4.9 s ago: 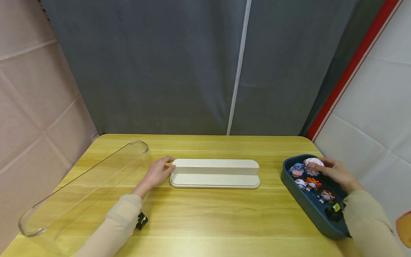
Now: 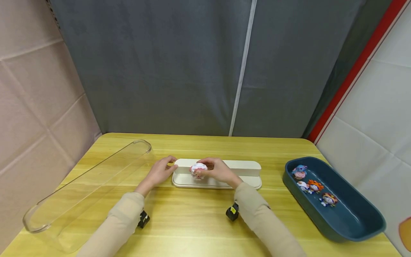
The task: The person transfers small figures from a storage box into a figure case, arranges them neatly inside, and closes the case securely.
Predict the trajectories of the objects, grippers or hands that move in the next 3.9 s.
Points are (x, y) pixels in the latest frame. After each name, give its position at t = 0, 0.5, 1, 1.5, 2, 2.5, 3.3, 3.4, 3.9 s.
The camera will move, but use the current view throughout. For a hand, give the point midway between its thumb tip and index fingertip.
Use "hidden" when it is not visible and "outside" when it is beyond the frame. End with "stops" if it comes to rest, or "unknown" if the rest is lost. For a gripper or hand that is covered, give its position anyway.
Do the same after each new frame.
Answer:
pink figure with white hat: (198, 171) (193, 173) (191, 175) stops
right hand: (196, 169) (190, 172) (187, 173) (186, 175) (186, 174) (187, 173) (196, 167) (200, 165) (222, 159)

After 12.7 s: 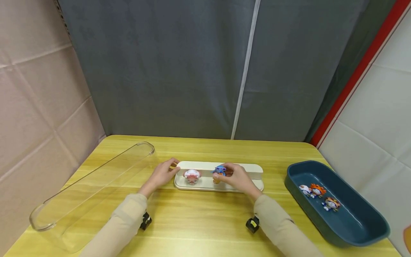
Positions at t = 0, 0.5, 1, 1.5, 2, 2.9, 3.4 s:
blue and pink figure: (219, 173) (215, 174) (212, 175) stops
right hand: (216, 174) (212, 174) (208, 176) (207, 176) (208, 176) (213, 173) (228, 164)

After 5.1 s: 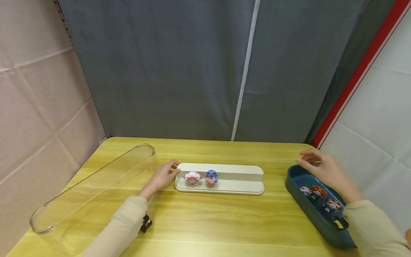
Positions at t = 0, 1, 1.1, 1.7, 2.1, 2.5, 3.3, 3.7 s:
small white and navy figure: (306, 191) (306, 191) (306, 191) (306, 191) (306, 191) (306, 191) (307, 181) (307, 175)
right hand: (300, 160) (306, 180) (306, 182) (305, 188) (303, 192) (303, 194) (305, 181) (305, 175)

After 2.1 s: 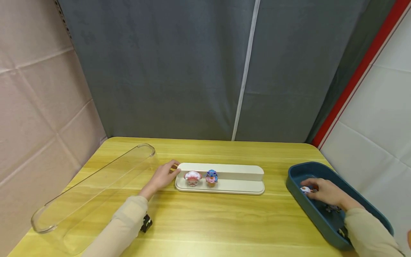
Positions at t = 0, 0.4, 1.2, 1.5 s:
small white and navy figure: (306, 191) (307, 191) (308, 181) (307, 175)
right hand: (304, 192) (304, 193) (306, 181) (306, 175)

